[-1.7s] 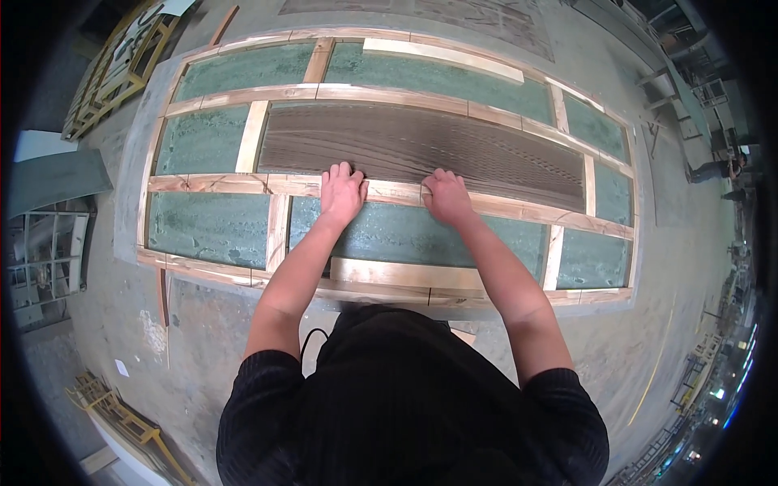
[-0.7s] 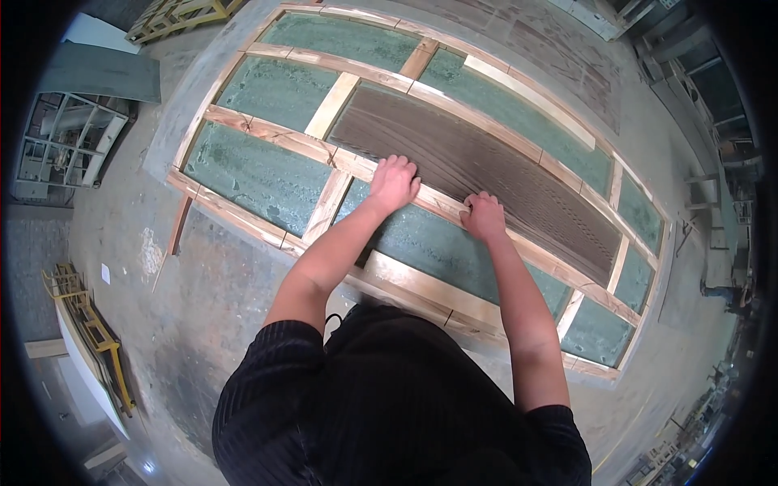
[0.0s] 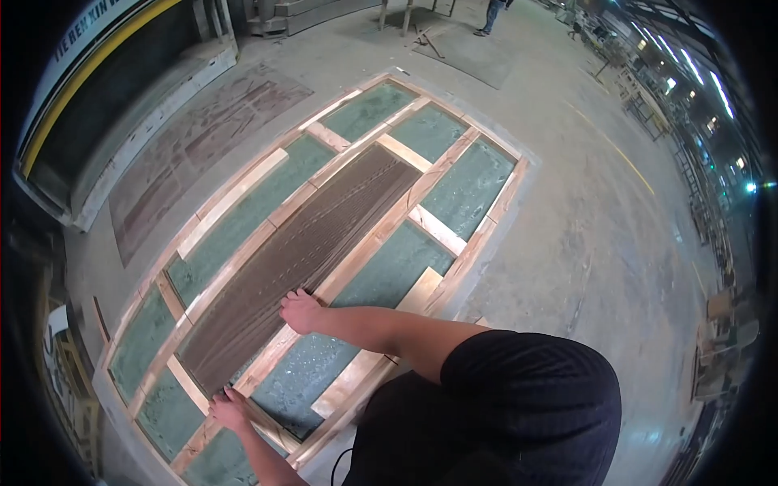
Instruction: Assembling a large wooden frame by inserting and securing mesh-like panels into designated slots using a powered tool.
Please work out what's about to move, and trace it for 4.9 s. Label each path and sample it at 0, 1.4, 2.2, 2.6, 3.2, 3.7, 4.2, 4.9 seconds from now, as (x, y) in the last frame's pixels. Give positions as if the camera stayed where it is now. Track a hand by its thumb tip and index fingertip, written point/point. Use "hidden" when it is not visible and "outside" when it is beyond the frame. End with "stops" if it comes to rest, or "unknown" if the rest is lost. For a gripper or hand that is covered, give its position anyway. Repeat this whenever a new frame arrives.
left hand: (227, 388)/(221, 399) (283, 345)/(260, 340) (467, 303)/(461, 288) (525, 314)/(522, 306) (494, 302)/(489, 294) (449, 331)/(439, 324) (411, 364)/(400, 351) (405, 367)/(396, 352)
right hand: (296, 321)/(291, 317) (477, 330)/(483, 330) (489, 318)/(486, 312) (498, 322)/(493, 308) (492, 310)/(489, 304) (510, 351)/(512, 351) (474, 343)/(474, 338) (476, 377)/(478, 374)

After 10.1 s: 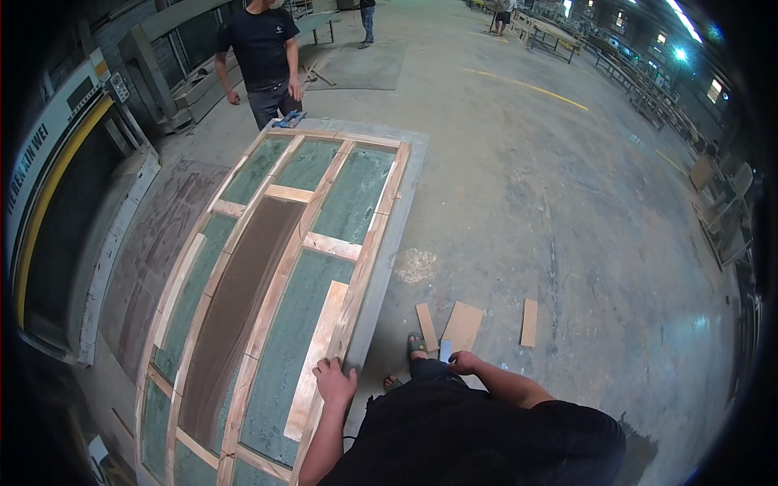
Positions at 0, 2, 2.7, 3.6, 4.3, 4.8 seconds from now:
left hand: (353, 373)/(337, 362) (432, 229)/(426, 226) (461, 137)/(457, 136) (464, 124)/(455, 128) (459, 160)/(452, 172) (457, 194)/(446, 205)
right hand: (445, 368)/(448, 362) (484, 246)/(486, 249) (504, 194)/(506, 200) (492, 128)/(492, 131) (459, 130)/(459, 133) (455, 162)/(454, 165)

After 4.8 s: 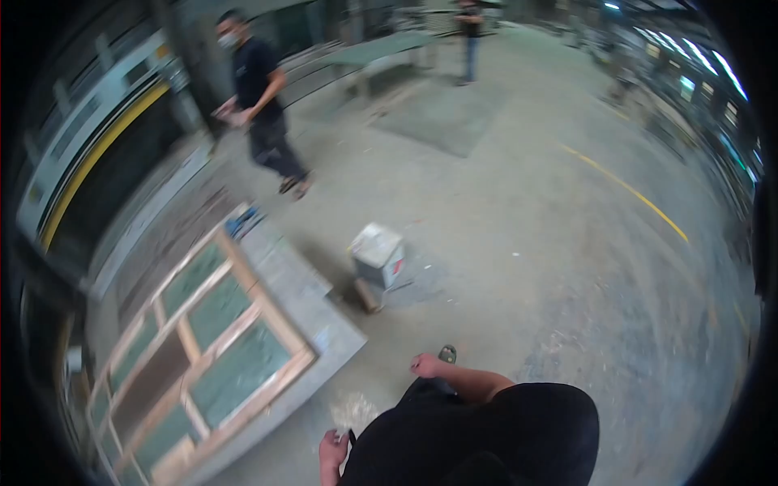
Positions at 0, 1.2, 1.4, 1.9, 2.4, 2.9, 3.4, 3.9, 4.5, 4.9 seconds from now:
left hand: (348, 432)/(334, 429) (125, 438)/(152, 433) (105, 399)/(124, 400) (89, 377)/(104, 380) (118, 398)/(130, 385) (291, 429)/(285, 422) (286, 408)/(267, 406) (294, 402)/(277, 404) (381, 460)/(381, 470) (327, 434)/(318, 441)
right hand: (412, 367)/(413, 366) (276, 376)/(275, 375) (274, 371)/(274, 370) (277, 371)/(275, 370) (279, 372)/(278, 370) (276, 375)/(276, 374) (279, 378)/(280, 377) (281, 379)/(280, 378) (316, 359)/(307, 353) (331, 362)/(313, 354)

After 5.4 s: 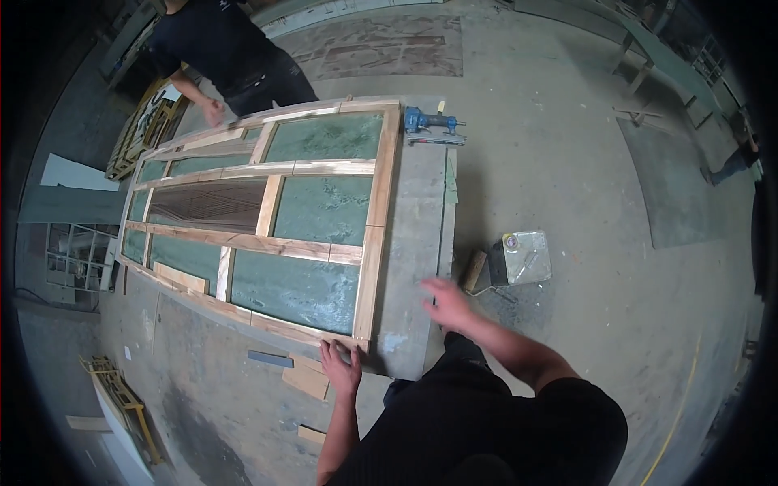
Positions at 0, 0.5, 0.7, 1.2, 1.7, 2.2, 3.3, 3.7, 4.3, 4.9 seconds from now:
left hand: (354, 350)/(333, 341) (361, 346)/(337, 343) (364, 348)/(339, 345) (365, 346)/(337, 342) (365, 350)/(338, 345) (361, 350)/(341, 344) (360, 356)/(339, 335) (361, 358)/(340, 337) (359, 352)/(339, 342) (404, 270)/(383, 266)
right hand: (425, 303)/(421, 285) (432, 158)/(431, 141) (433, 153)/(429, 138) (430, 161)/(425, 145) (411, 248)/(411, 226) (417, 279)/(416, 260) (472, 365)/(477, 359) (478, 370)/(485, 361) (483, 323)/(487, 317) (379, 335)/(363, 330)

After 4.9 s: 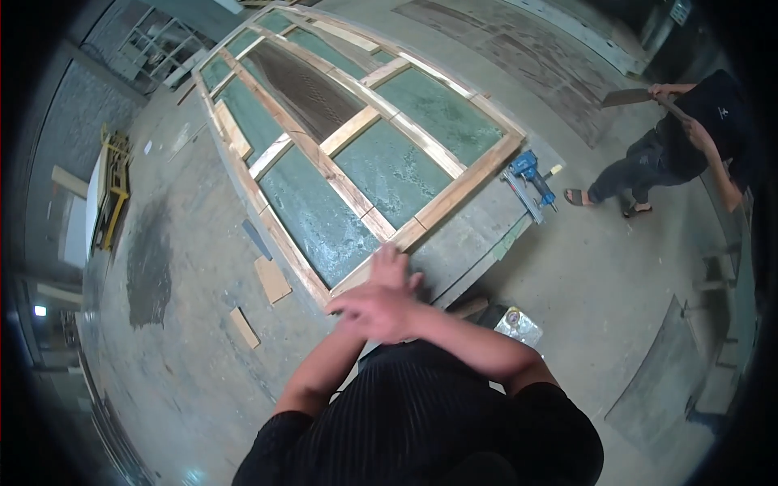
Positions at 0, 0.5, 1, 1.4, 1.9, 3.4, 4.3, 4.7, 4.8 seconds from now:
small scraper with a pale wooden handle: (554, 170) (554, 170) (554, 170) (554, 170) (554, 170) (556, 168) (286, 309) (256, 267) (254, 252)
left hand: (410, 277)/(398, 260) (430, 280)/(417, 262) (426, 280)/(415, 262) (406, 288)/(396, 265) (394, 310)/(377, 291) (391, 315)/(377, 300) (321, 359)/(318, 348) (270, 398)/(269, 404) (276, 394)/(276, 399)
right hand: (344, 328)/(336, 312) (317, 392)/(289, 372) (312, 391)/(297, 378) (376, 291)/(366, 286) (448, 255)/(448, 254) (551, 176)/(555, 186) (304, 284)/(307, 284) (273, 251)/(277, 255) (273, 241)/(275, 245)

